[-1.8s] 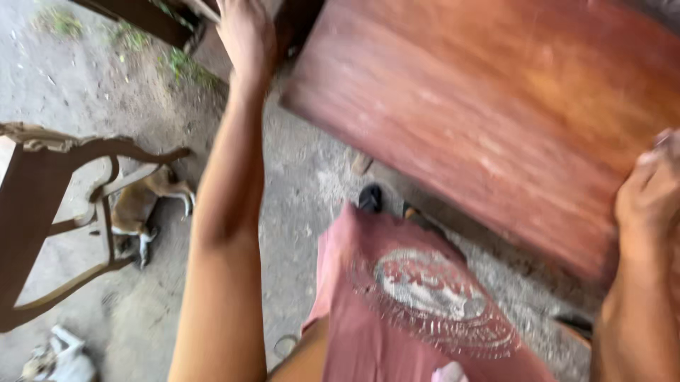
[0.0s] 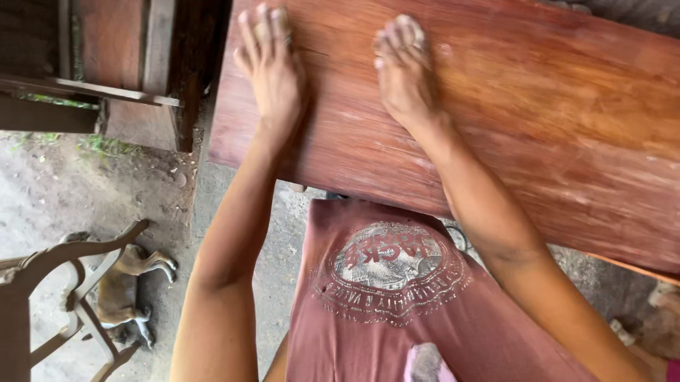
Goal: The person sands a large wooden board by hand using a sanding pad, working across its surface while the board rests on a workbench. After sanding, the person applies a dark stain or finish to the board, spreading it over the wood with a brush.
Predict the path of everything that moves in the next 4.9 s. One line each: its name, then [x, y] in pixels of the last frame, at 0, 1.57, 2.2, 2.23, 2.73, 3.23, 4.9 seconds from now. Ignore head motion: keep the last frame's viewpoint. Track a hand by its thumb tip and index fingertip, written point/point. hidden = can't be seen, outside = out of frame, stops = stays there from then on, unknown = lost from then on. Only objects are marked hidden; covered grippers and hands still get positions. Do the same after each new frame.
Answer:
small beige folded sanding pad: [409, 32] [489, 42] [424, 2] outside outside outside [621, 37]
yellow sandpaper square with white label: [271, 27] [285, 22] [283, 20] [283, 18] [282, 22] [286, 22] [280, 20]
left hand: [284, 48]/[269, 8] [310, 44]/[293, 2] [305, 41]/outside [305, 42]/outside [307, 47]/[291, 3] [312, 44]/[293, 1] [304, 45]/[287, 1]
right hand: [405, 58]/[403, 40] [452, 65]/[443, 52] [405, 11]/[405, 0] [405, 12]/[409, 2] [452, 5]/outside outside [576, 31]/[569, 28]

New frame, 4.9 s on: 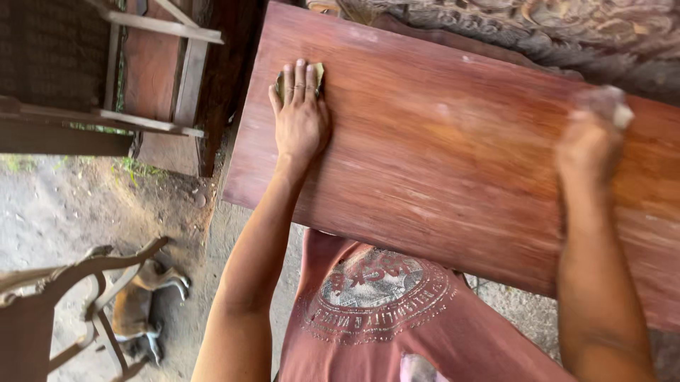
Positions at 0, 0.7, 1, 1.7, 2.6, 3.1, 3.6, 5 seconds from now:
small beige folded sanding pad: [610, 107] [453, 55] [456, 53] [500, 166] [569, 204] [519, 197] [539, 201] [644, 158]
yellow sandpaper square with white label: [301, 81] [302, 75] [303, 72] [299, 66] [407, 157] [453, 127] [502, 94] [510, 83]
left hand: [320, 101]/[308, 64] [321, 97]/[308, 63] [323, 87]/[312, 53] [314, 81]/[308, 48] [414, 169]/[429, 143] [432, 177]/[439, 177] [492, 111]/[520, 93] [521, 116]/[543, 75]
right hand: [569, 99]/[562, 96] [441, 53]/[440, 53] [425, 73]/[427, 81] [481, 178]/[469, 175] [553, 211]/[565, 197] [454, 223]/[483, 201] [538, 208]/[549, 202] [638, 165]/[630, 163]

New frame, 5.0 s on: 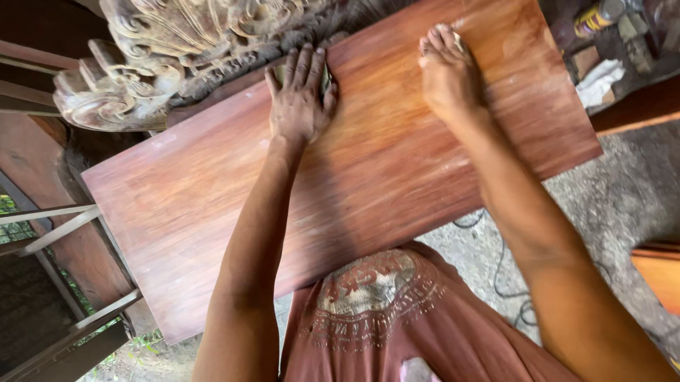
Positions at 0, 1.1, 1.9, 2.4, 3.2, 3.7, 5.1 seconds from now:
small beige folded sanding pad: [448, 40] [496, 9] [495, 5] [494, 2] [478, 13] hidden [458, 208]
yellow sandpaper square with white label: [302, 74] [306, 74] [304, 75] [304, 78] [304, 76] [304, 72] [430, 159]
left hand: [332, 89]/[320, 49] [335, 85]/[320, 45] [333, 87]/[320, 48] [333, 87]/[318, 47] [335, 90]/[320, 49] [332, 86]/[320, 46] [472, 219]/[467, 177]
right hand: [450, 49]/[445, 51] [472, 28]/[468, 31] [501, 14]/[491, 20] [470, 13]/[468, 10] [488, 19]/[477, 15] unknown

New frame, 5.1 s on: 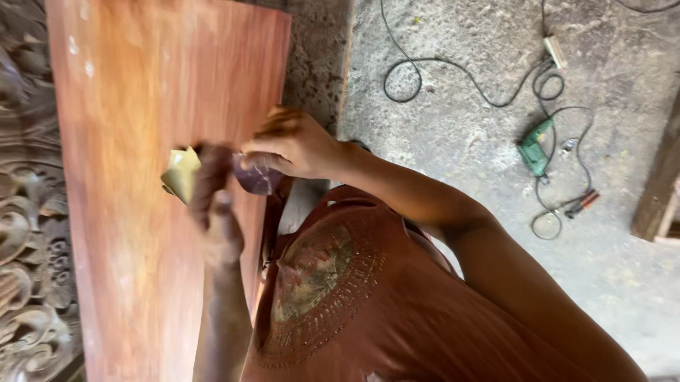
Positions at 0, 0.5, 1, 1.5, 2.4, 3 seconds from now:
small beige folded sanding pad: [256, 173] [223, 170] [113, 104] [118, 144] [97, 142] [95, 132]
black sandpaper piece: hidden hidden [70, 128] [88, 156] [121, 206] [121, 206]
left hand: [230, 194]/[218, 156] [227, 165]/[234, 156] [131, 109]/[113, 89] [128, 153]/[107, 133] [115, 138]/[114, 124] [112, 126]/[98, 106]
right hand: [248, 163]/[250, 156] [230, 137]/[247, 121] [175, 17]/outside [194, 22]/outside [176, 65]/[197, 19] [175, 62]/[192, 18]

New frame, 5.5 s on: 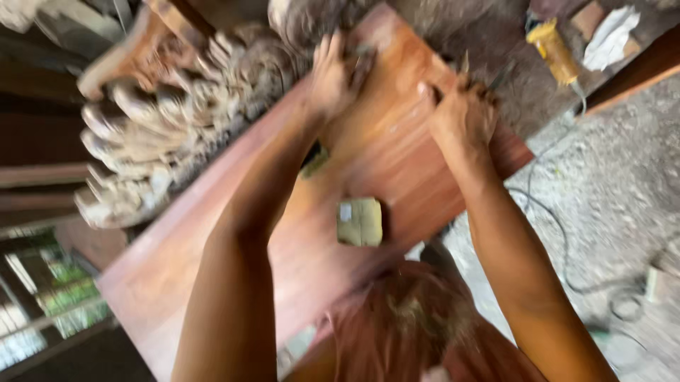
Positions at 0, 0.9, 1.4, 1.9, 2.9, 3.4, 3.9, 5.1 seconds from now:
small beige folded sanding pad: [361, 53] [315, 114] [285, 155] [365, 131] [385, 54] [402, 43] [419, 33] [409, 31]
black sandpaper piece: [313, 160] [313, 160] [313, 160] [301, 144] [292, 116] stops
right hand: [424, 88]/[469, 81] [429, 91]/[469, 84] [360, 162]/[377, 119] [374, 144]/[369, 129] [387, 65]/[381, 71] unknown

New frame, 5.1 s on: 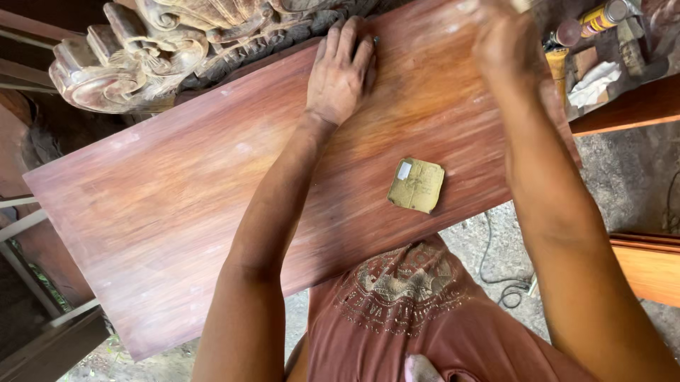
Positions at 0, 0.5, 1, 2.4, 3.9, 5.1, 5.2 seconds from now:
small beige folded sanding pad: [512, 5] [466, 22] [499, 105] [421, 160] [354, 220] [410, 100] [409, 99]
yellow sandpaper square with white label: [416, 185] [416, 185] [416, 185] [416, 185] hidden hidden [274, 141]
black sandpaper piece: [359, 45] [360, 42] hidden [227, 247] [225, 212] [113, 220] [264, 139]
right hand: [481, 21]/[467, 11] [449, 36]/[453, 25] [495, 119]/[485, 110] [420, 189]/[409, 169] [353, 239]/[336, 207] [393, 121]/[394, 85] [395, 121]/[395, 84]

